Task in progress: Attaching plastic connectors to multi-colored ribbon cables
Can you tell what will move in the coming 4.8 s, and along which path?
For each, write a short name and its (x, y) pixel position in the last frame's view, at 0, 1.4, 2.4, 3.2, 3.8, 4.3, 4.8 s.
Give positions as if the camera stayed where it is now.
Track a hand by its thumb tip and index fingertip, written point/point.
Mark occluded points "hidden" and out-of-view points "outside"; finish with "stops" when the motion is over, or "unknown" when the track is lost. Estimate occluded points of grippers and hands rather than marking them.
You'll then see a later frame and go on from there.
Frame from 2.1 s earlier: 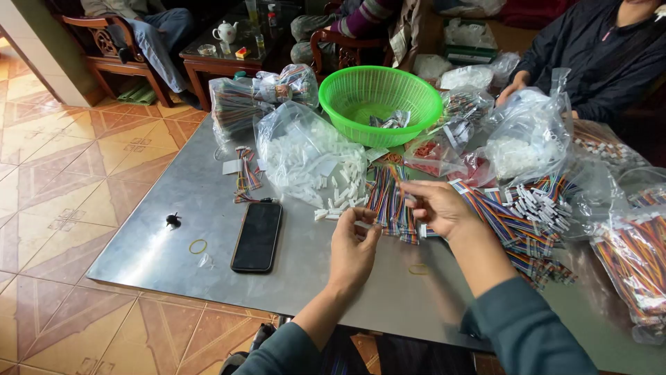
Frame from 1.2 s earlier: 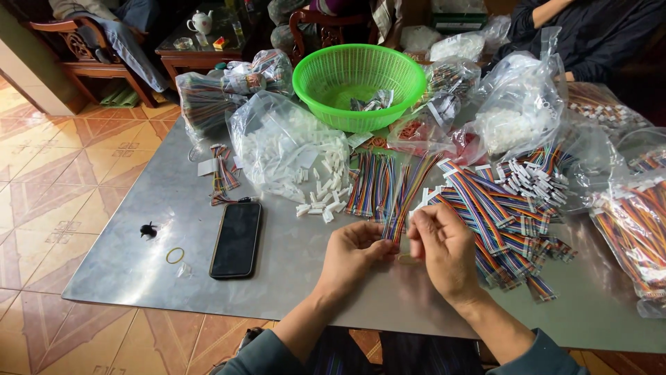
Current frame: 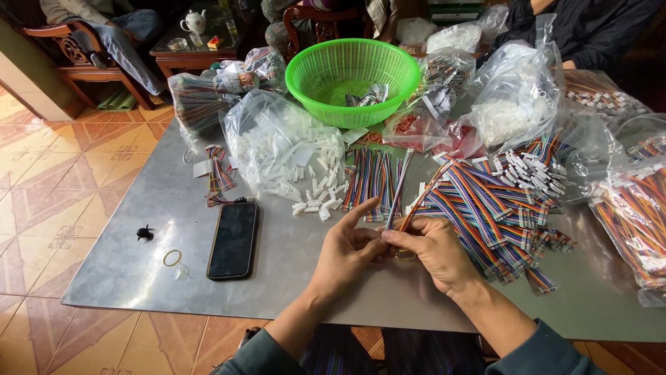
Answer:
rainbow ribbon cable: (404, 203) (411, 275) (416, 276) (422, 266) (421, 265) (426, 258) (426, 261)
white plastic connector: hidden hidden hidden hidden (315, 214) (373, 213) (377, 217)
left hand: (386, 242)/(376, 200) (389, 231)/(385, 229) (387, 229)/(382, 230) (312, 214)/(308, 209) (329, 210)/(321, 204) (368, 217)/(374, 208) (371, 214)/(376, 209)
right hand: (379, 234)/(384, 234) (373, 239)/(378, 243) (381, 242)/(378, 245) (385, 230)/(386, 235) (384, 232)/(385, 235) (391, 225)/(392, 231) (389, 231)/(393, 237)

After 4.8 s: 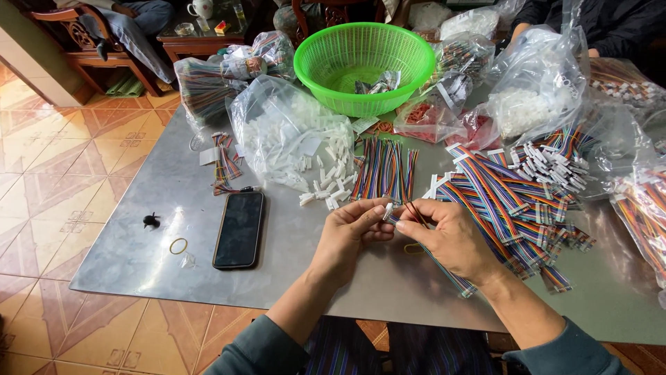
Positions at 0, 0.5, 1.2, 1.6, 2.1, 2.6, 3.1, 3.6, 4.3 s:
rainbow ribbon cable: (439, 258) (441, 257) (440, 259) (441, 263) (431, 244) (414, 225) (414, 225) (407, 225) (401, 226)
left hand: (382, 208)/(388, 203) (382, 209)/(387, 204) (385, 211)/(390, 205) (387, 216)/(390, 203) (382, 223)/(387, 207) (383, 223)/(388, 208) (383, 222)/(387, 207) (386, 212)/(390, 218) (383, 209)/(387, 224)
right hand: (401, 226)/(405, 233) (401, 226)/(406, 234) (398, 225)/(407, 238) (397, 225)/(402, 238) (401, 221)/(399, 234) (398, 221)/(395, 230) (398, 222)/(396, 230) (400, 221)/(395, 228) (388, 219)/(384, 229)

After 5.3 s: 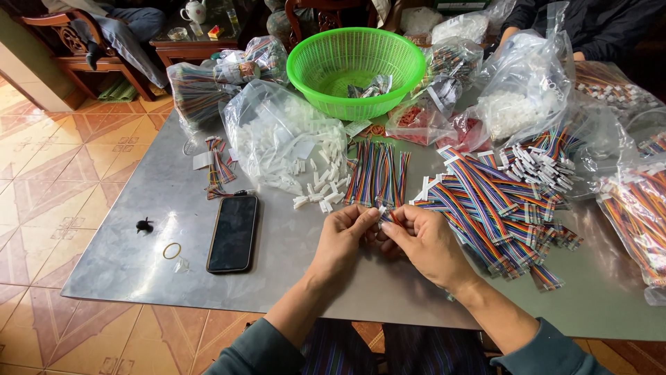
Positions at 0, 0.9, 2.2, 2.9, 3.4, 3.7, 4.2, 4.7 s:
rainbow ribbon cable: (393, 227) (390, 232) (408, 268) (415, 264) (413, 265) (413, 268) (411, 217) (386, 207)
white plastic connector: (382, 211) (386, 214) (378, 212) (380, 213) (383, 212) (386, 212) (417, 160) (376, 152)
left hand: (376, 211)/(378, 225) (383, 213)/(386, 225) (379, 220)/(378, 208) (384, 222)/(379, 211) (377, 213)/(379, 222) (382, 212)/(382, 221) (419, 255)/(416, 265) (406, 249)/(402, 257)
right hand: (382, 223)/(379, 233) (382, 222)/(377, 232) (386, 223)/(388, 229) (386, 222)/(390, 228) (388, 223)/(386, 231) (383, 229)/(382, 234) (428, 190)/(409, 195) (391, 221)/(393, 225)

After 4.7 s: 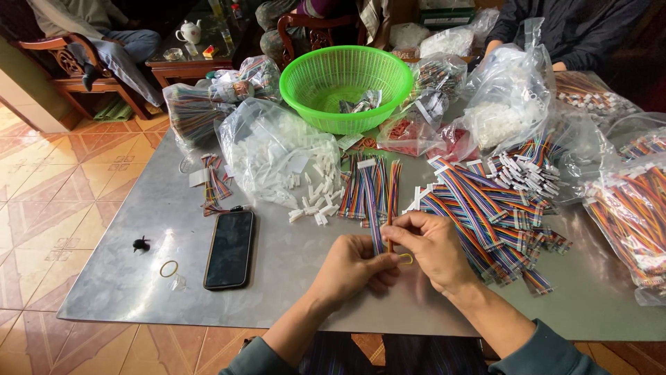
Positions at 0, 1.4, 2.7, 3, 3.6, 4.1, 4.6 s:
rainbow ribbon cable: (378, 217) (413, 274) (418, 278) (425, 277) (420, 282) (418, 274) (417, 272)
white plastic connector: (366, 164) (449, 313) (457, 322) (466, 319) (448, 330) (453, 314) (453, 312)
left hand: (399, 257)/(396, 265) (375, 235)/(372, 221) (373, 224)/(375, 221) (376, 228)/(377, 219) (379, 232)/(378, 220) (373, 229)/(372, 217) (373, 230)/(372, 218)

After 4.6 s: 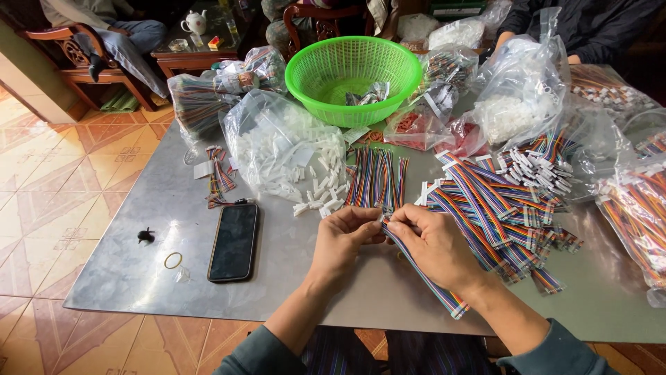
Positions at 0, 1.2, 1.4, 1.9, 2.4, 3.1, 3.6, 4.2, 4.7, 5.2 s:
rainbow ribbon cable: hidden (390, 184) (394, 192) (387, 195) (395, 190) (405, 193) (408, 213) (420, 239) (420, 266) (418, 275)
left hand: (380, 226)/(378, 214) (360, 213)/(358, 205) (362, 213)/(360, 205) (379, 211)/(383, 234) (387, 235)/(386, 235) (393, 239)/(389, 242) (398, 258)/(393, 259) (418, 289)/(406, 292) (388, 223)/(382, 216) (390, 222)/(387, 225)
right hand: (395, 222)/(389, 230) (377, 195)/(392, 180) (389, 182)/(393, 171) (390, 223)/(389, 216) (393, 215)/(387, 223) (381, 229)/(384, 230) (389, 224)/(396, 226) (406, 211)/(405, 209) (390, 224)/(396, 227) (382, 236)/(385, 239)

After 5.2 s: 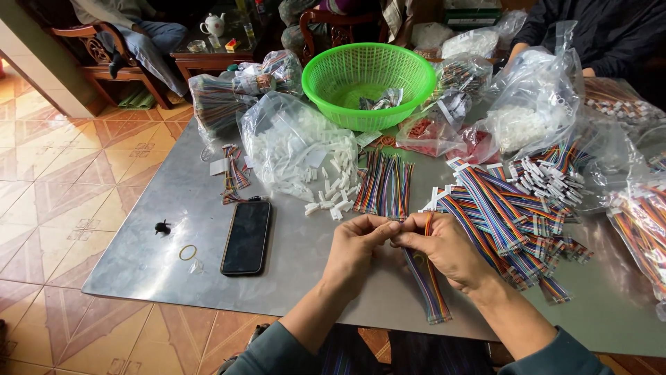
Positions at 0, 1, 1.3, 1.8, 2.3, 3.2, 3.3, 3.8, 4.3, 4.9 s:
rainbow ribbon cable: (426, 276) (423, 255) (429, 252) (426, 220) (413, 220) (411, 219) (410, 218) (411, 221) (413, 221) (405, 221)
white plastic connector: hidden hidden hidden (365, 196) (387, 207) (388, 210) (387, 211) (389, 213) (389, 224) (387, 220)
left hand: (399, 223)/(397, 226) (393, 218)/(379, 214) (314, 216)/(299, 211) (365, 203)/(366, 195) (381, 206)/(385, 201) (382, 209)/(386, 204) (382, 209)/(386, 204) (384, 211)/(388, 204) (387, 220)/(389, 205) (383, 220)/(386, 206)
right hand: (391, 237)/(394, 240) (395, 223)/(396, 228) (398, 218)/(400, 223) (403, 215)/(404, 223) (399, 221)/(402, 227) (400, 219)/(402, 231) (400, 219)/(402, 231) (398, 220)/(402, 235) (402, 225)/(400, 235) (400, 222)/(396, 232)

